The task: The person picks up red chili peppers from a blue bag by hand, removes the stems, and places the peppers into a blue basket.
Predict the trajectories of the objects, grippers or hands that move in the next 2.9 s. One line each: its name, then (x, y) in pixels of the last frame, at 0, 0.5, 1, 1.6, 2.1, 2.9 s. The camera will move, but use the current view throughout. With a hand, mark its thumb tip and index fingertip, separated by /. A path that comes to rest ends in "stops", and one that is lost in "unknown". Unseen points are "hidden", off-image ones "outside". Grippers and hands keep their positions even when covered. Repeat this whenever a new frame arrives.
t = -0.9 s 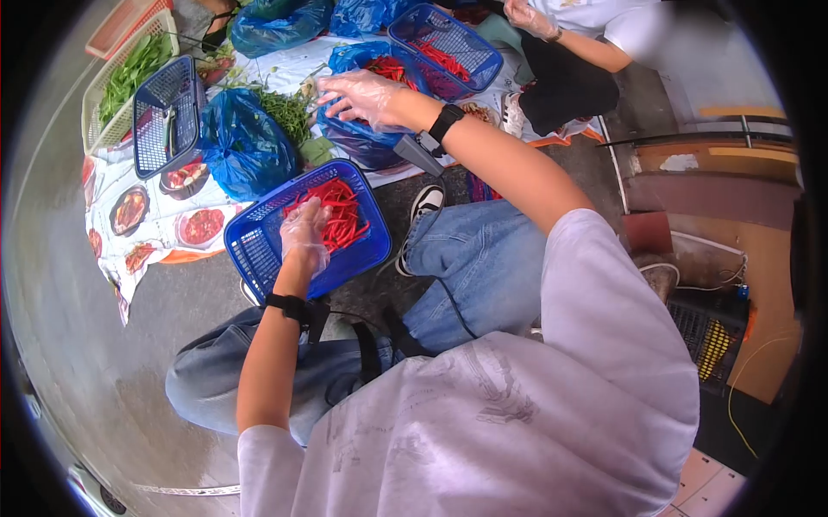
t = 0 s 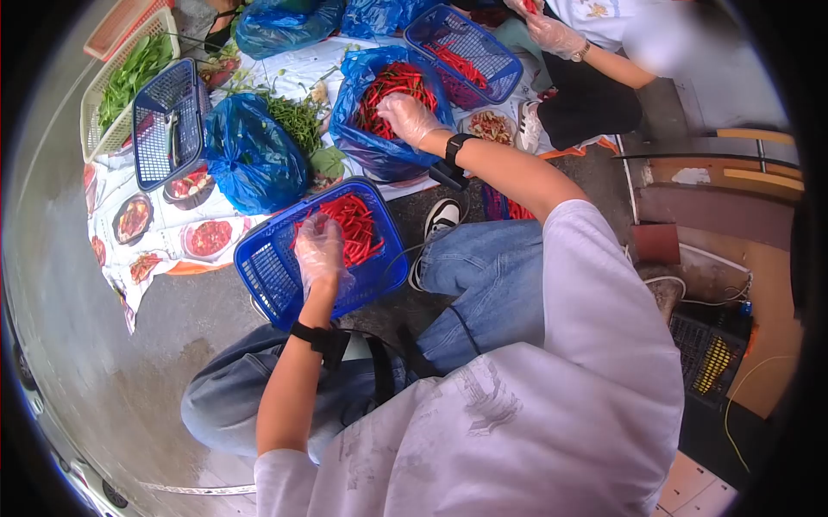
left hand: (333, 225)/(327, 218) (367, 230)/(361, 217) (379, 231)/(374, 217) (366, 224)/(367, 210) (333, 239)/(337, 244) (352, 204)/(332, 188)
right hand: (380, 112)/(386, 113) (386, 203)/(387, 205) (387, 216)/(390, 210) (389, 198)/(377, 198) (404, 107)/(411, 108) (398, 101)/(403, 102)

